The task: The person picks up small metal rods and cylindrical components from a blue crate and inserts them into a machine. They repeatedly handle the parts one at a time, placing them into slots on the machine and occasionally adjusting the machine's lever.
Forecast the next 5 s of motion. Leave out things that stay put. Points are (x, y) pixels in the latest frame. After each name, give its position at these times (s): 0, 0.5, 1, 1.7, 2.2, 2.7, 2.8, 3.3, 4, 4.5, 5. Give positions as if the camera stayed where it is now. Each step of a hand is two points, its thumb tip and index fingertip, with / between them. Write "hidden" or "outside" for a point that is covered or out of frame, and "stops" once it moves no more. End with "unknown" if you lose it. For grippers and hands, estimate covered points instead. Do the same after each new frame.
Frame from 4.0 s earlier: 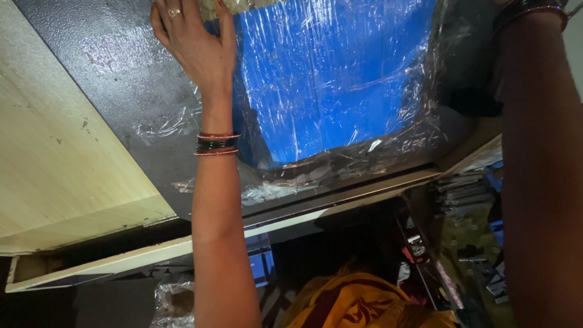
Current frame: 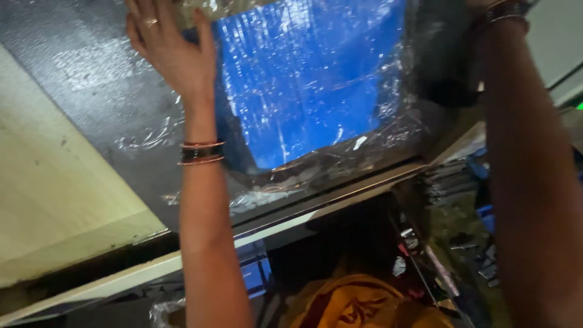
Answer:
sliding machine door with blue window: (308, 73) (316, 52) (325, 27) (257, 73) (172, 128) (163, 127) (161, 127) (122, 146) stops
shiny machined metal rod: hidden hidden hidden hidden (276, 67) (276, 67) (276, 67) (276, 67) (340, 98) (442, 209) (444, 206)
winged metal lathe dog: hidden hidden hidden hidden hidden (250, 75) (250, 75) (250, 75) (373, 159) (451, 213) hidden
left hand: outside outside (503, 51)/(492, 17) (428, 104)/(415, 89) (238, 70)/(232, 65) unknown

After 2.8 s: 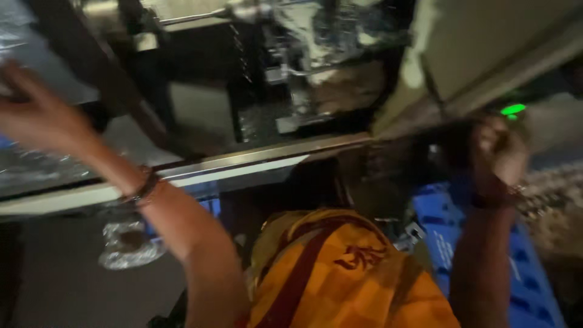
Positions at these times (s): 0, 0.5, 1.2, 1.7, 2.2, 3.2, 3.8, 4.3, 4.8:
sliding machine door with blue window: (23, 77) outside stops
shiny machined metal rod: (191, 17) (191, 17) (265, 71) (358, 202) (360, 199) (365, 194) stops
dark metal rod: hidden hidden hidden hidden (405, 183) (179, 19) (176, 15) stops
winged metal lathe dog: (155, 25) (155, 25) (294, 144) (366, 206) hidden hidden hidden (380, 205) (380, 205)
left hand: (40, 68)/(20, 65) (189, 22)/(181, 16) (273, 79)/(275, 85) (358, 199)/(364, 198) (364, 213)/(372, 200) outside/(192, 2) outside outside outside
right hand: (511, 127)/(507, 124) (510, 134)/(501, 138) (367, 215)/(382, 203) (379, 216)/(382, 211) (380, 194)/(383, 186) (522, 131)/(506, 130) (517, 134)/(505, 133) (520, 134)/(510, 134) (521, 130)/(513, 130)

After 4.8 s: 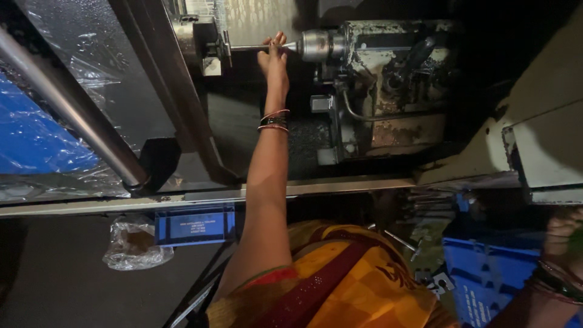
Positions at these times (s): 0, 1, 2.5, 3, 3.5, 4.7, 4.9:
sliding machine door with blue window: (32, 118) (68, 138) (330, 124) stops
shiny machined metal rod: (399, 240) (399, 240) (403, 265) (417, 249) (464, 301) (467, 302) (463, 289)
dark metal rod: (254, 47) (273, 62) hidden hidden hidden hidden hidden
winged metal lathe dog: (228, 48) (244, 64) hidden hidden hidden hidden hidden
square metal snap gauge: (443, 282) (443, 282) (443, 282) (443, 282) (443, 290) (431, 287) (433, 287)
left hand: (268, 19)/(267, 15) (119, 110)/(77, 102) (436, 222)/(443, 206) (409, 252)/(400, 252) (405, 244)/(413, 238) (446, 299)/(434, 297) (448, 300)/(441, 301)
right hand: outside/(582, 213) (493, 209)/(486, 210) (416, 267)/(415, 264) (416, 247)/(412, 239) (456, 285)/(448, 285) (446, 311)/(444, 294) (437, 318)/(454, 287)

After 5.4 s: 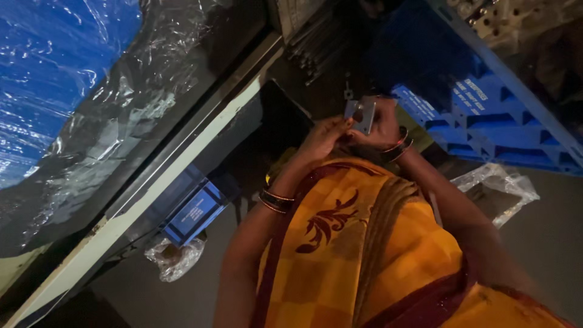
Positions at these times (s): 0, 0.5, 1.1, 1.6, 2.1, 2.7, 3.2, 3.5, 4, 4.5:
shiny machined metal rod: (360, 108) (325, 136) (387, 97) (388, 104) (360, 101) (355, 90) (329, 128) hidden hidden hidden
square metal snap gauge: (359, 116) (322, 127) (260, 105) (302, 132) (315, 138) (331, 147) (310, 143) (298, 140) (277, 136) (317, 138)
small slotted metal gauge: hidden hidden hidden hidden (355, 113) (356, 107) (317, 127) (305, 129) (286, 133) hidden
left hand: (353, 116)/(361, 129) (324, 103)/(317, 120) (250, 71)/(261, 94) (306, 103)/(311, 97) (350, 117)/(347, 114) (343, 112)/(350, 125) (327, 102)/(338, 114) (319, 96)/(319, 107) (269, 101)/(275, 113) (325, 106)/(331, 99)
right hand: (346, 131)/(358, 113) (321, 143)/(324, 135) (368, 101)/(380, 96) (372, 101)/(389, 81) (351, 110)/(349, 109) (345, 125)/(354, 83) (331, 141)/(325, 121) (349, 131)/(342, 123) (381, 114)/(373, 117) (385, 108)/(387, 105)

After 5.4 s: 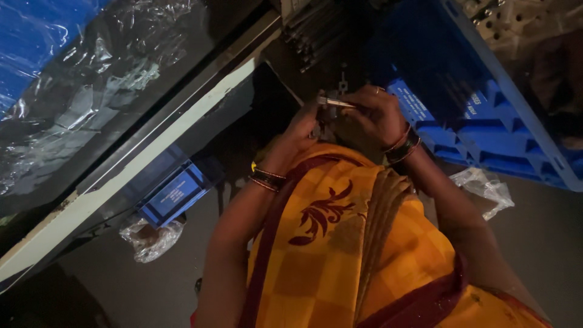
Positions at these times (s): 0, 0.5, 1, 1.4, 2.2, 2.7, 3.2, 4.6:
shiny machined metal rod: (339, 103) (336, 103) (396, 98) (373, 105) (364, 85) (344, 94) (356, 90) (339, 106)
small slotted metal gauge: (328, 104) (326, 102) (327, 101) (300, 109) hidden hidden hidden hidden
flat U-shaped metal gauge: hidden hidden (369, 121) (359, 114) (340, 100) (325, 96) (337, 101) (337, 113)
left hand: (321, 91)/(337, 100) (320, 92)/(336, 104) (316, 83)/(326, 101) (285, 90)/(299, 101) (319, 97)/(323, 103) (320, 97)/(317, 104) (328, 99)/(332, 110) (330, 105)/(337, 111)
right hand: (349, 111)/(345, 99) (342, 108)/(342, 99) (361, 104)/(375, 110) (357, 112)/(366, 105) (341, 98)/(351, 94) (358, 105)/(354, 96) (349, 108)/(350, 89) (350, 115)/(338, 115)

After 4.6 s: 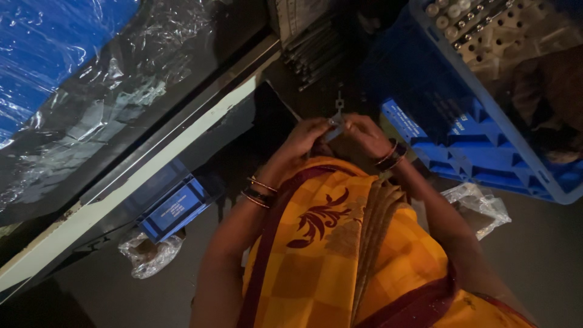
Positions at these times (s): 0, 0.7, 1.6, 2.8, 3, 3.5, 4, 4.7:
shiny machined metal rod: (335, 122) (341, 102) hidden (445, 64) (449, 67) hidden hidden hidden
flat U-shaped metal gauge: (333, 129) (344, 115) (329, 131) (364, 134) (367, 136) (363, 131) stops
left hand: (327, 121)/(334, 127) (331, 115)/(342, 125) (327, 114)/(332, 128) (373, 128)/(372, 128) (378, 128)/(375, 130) (354, 124)/(357, 118) (334, 117)/(338, 107) (321, 129)/(326, 118)
right hand: (345, 130)/(335, 131) (330, 130)/(344, 109) (337, 134)/(330, 135) (459, 63)/(466, 49) (464, 60)/(473, 48) (468, 58)/(475, 50) (453, 65)/(454, 56) (474, 74)/(479, 73)

